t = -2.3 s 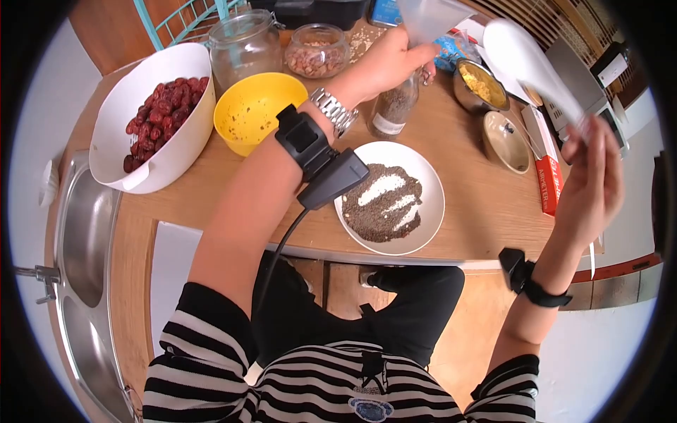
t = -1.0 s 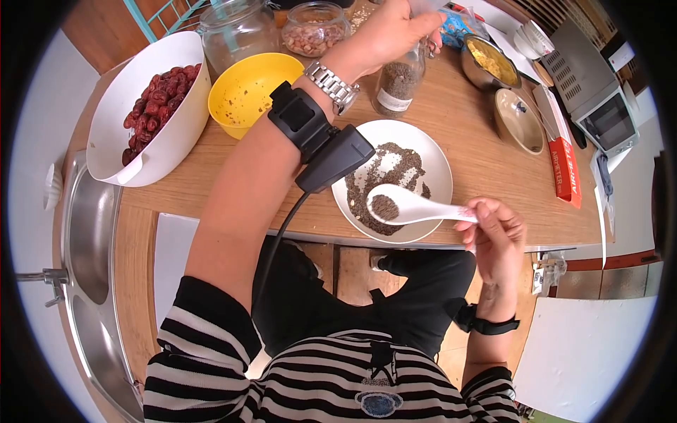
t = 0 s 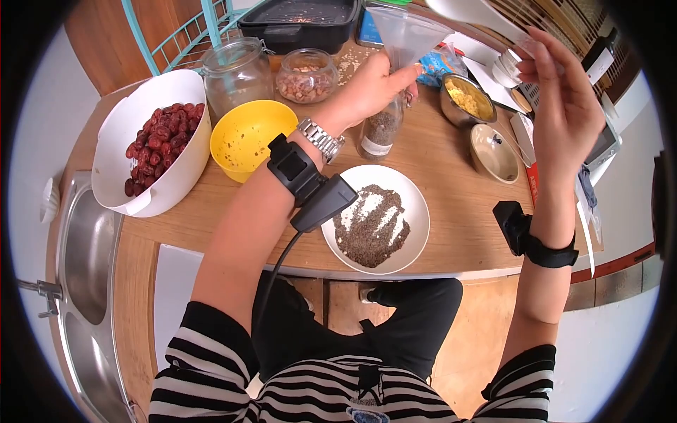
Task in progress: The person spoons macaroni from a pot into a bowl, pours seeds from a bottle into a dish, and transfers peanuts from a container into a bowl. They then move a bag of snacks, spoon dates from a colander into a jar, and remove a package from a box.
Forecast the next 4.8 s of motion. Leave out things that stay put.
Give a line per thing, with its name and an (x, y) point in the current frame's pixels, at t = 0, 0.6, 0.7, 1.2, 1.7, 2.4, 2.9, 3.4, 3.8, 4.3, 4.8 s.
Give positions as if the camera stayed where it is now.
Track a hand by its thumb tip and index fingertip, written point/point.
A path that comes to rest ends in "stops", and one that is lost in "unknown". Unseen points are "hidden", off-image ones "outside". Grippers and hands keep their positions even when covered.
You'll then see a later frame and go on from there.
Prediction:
white ceramic spoon: (481, 14) (428, 205) (417, 211) (389, 251) (444, 190) (473, 14) (431, 191) (388, 233) (375, 249) (507, 105) (459, 8)
translucent plastic funnel: (406, 35) (404, 58) (403, 62) (403, 63) (403, 65) (406, 34) (404, 58) (406, 54) (408, 50) (410, 46) (406, 35)
right hand: (542, 54)/(534, 34) (479, 232)/(474, 227) (465, 237)/(462, 232) (444, 254)/(435, 251) (525, 197)/(508, 187) (543, 53)/(533, 32) (487, 213)/(480, 205) (438, 253)/(434, 248) (442, 242)/(428, 239) (584, 143)/(568, 124) (530, 36)/(519, 19)

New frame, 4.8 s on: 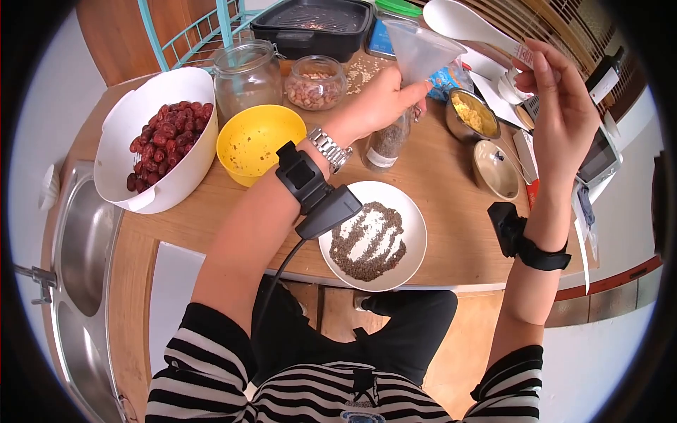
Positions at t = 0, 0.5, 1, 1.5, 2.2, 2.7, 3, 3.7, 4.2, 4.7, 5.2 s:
white ceramic spoon: (474, 27) (477, 42) (460, 45) (464, 50) (497, 59) (520, 67) (535, 74) (512, 65) (495, 57) (465, 49) (405, 149)
white shallow dish: (372, 236) (372, 236) (372, 236) (372, 236) (372, 236) (382, 228) (376, 218) (372, 235) (359, 219) (351, 217) (318, 179)
left hand: (431, 86)/(426, 106) (432, 87)/(428, 103) (431, 91)/(430, 101) (437, 98)/(426, 94) (335, 205)/(318, 204) (335, 233)/(337, 233) (323, 219)/(327, 212) (321, 234)/(326, 233) (306, 227)/(314, 220) (295, 217)/(298, 211) (263, 191)/(268, 188)
right hand: (541, 60)/(531, 42) (549, 73)/(537, 59) (527, 66)/(514, 52) (526, 64)/(511, 49) (545, 68)/(530, 61) (550, 69)/(535, 60) (560, 72)/(548, 61) (559, 73)/(546, 61) (556, 71)/(543, 60) (549, 76)/(533, 57) (478, 124)/(456, 109)

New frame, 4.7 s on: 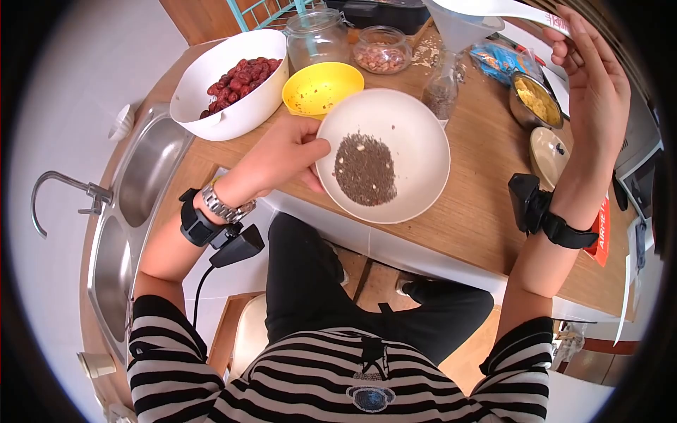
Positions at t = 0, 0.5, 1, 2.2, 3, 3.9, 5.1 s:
white ceramic spoon: (492, 6) (413, 72) (389, 73) (476, 8) (478, 60) (414, 162) (463, 105)
white shallow dish: (383, 155) (352, 110) (321, 78) (369, 88) (401, 98) (395, 134) (393, 124)
left hand: (330, 143)/(338, 144) (304, 114)/(312, 117) (285, 73)/(293, 82) (315, 80)/(341, 93) (350, 86)/(365, 98) (360, 124)/(366, 135) (347, 109)/(362, 119)
right hand: (579, 33)/(562, 15) (480, 49)/(460, 40) (437, 67)/(432, 58) (564, 24)/(541, 16) (581, 98)/(567, 82) (492, 164)/(472, 163) (547, 142)/(537, 122)

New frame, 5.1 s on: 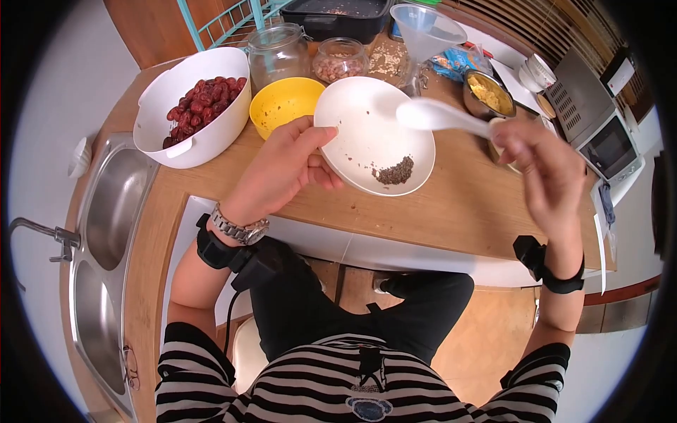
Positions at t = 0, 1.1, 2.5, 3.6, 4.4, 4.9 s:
white ceramic spoon: (442, 115) (449, 100) (424, 172) (484, 3) (537, 53) (536, 62)
white shallow dish: (374, 135) (377, 146) (373, 148) (290, 22) outside outside
left hand: (333, 126)/(342, 133) (339, 135)/(348, 142) (346, 125)/(350, 138) (211, 23)/(232, 40) outside outside
right hand: (515, 139)/(507, 124) (536, 102)/(513, 96) (471, 183)/(464, 175) (550, 26)/(534, 19) (590, 94)/(577, 80) (588, 105)/(576, 90)

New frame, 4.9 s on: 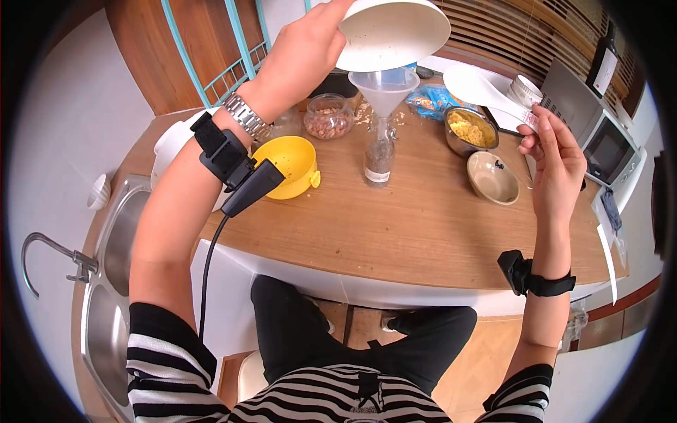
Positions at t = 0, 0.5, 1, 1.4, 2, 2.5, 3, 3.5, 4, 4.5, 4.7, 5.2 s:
white ceramic spoon: (487, 92) (480, 99) (463, 134) (380, 233) (389, 235) (393, 229) (399, 226) (399, 228) (396, 230) (425, 166) (419, 161) (411, 150)
white shallow dish: (387, 34) (354, 17) (296, 136) (353, 230) (382, 224) (383, 224) (384, 224) (386, 223) (384, 223) (424, 158) (422, 153) (416, 145)
translucent plastic funnel: (384, 88) (384, 88) (384, 88) (384, 88) (384, 88) (384, 88) (393, 64) (398, 52) stops
small labeled glass bottle: (379, 155) (379, 155) (379, 155) (379, 155) (379, 155) (379, 153) (394, 124) (398, 110) (393, 104) stops
left hand: (337, 25)/outside (317, 22)/(318, 19) (244, 142)/(256, 140) (316, 229)/(325, 230) (356, 225)/(355, 229) (387, 143)/(374, 126) (408, 109)/(398, 101) (412, 91)/(403, 82) (367, 124)/(359, 109) (281, 204)/(285, 205) (269, 204)/(276, 213) (264, 187)/(272, 193)
right hand: (546, 120)/(534, 107) (545, 125)/(531, 113) (545, 150)/(525, 136) (457, 220)/(441, 220) (441, 239)/(431, 238) (426, 248)/(427, 238) (414, 259)/(421, 242) (407, 266)/(419, 241) (407, 261)/(419, 246) (434, 192)/(446, 191) (437, 182)/(442, 182) (431, 173)/(435, 171)

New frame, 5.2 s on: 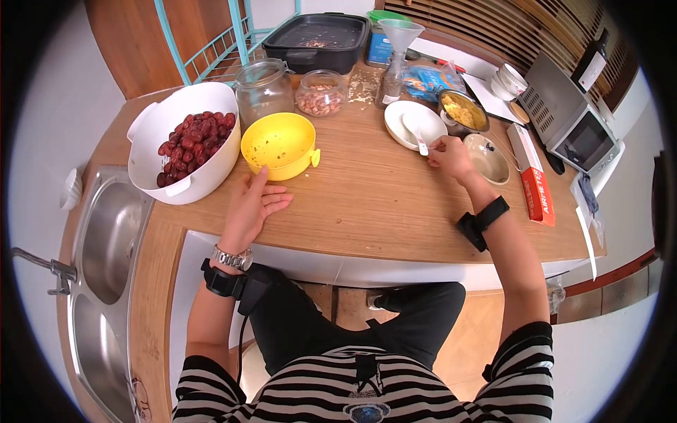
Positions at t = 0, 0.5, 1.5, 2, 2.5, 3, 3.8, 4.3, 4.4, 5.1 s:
yellow plastic bowl: (279, 146) (276, 146) (285, 150) (358, 196) (378, 197) stops
round clear peanut jar: (322, 93) (322, 93) (367, 111) (365, 155) (344, 168) (319, 164) (348, 167) (365, 163) (368, 161) (396, 140)
left hand: (263, 168)/(268, 174) (263, 162)/(266, 163) (270, 170)/(279, 174) (335, 207)/(337, 212) (308, 169)/(312, 148) (271, 163)/(318, 141) (306, 131)/(339, 140) (314, 134)/(344, 147) (318, 135)/(346, 147) (326, 149)/(333, 148)
right hand: (428, 153)/(431, 152) (372, 106)/(377, 94) (375, 117)/(394, 115) (386, 165)/(395, 170) (369, 168)/(369, 186) (348, 164)/(342, 183) (386, 165)/(357, 178) (403, 165)/(366, 171) (402, 166)/(365, 172) (436, 150)/(398, 151)

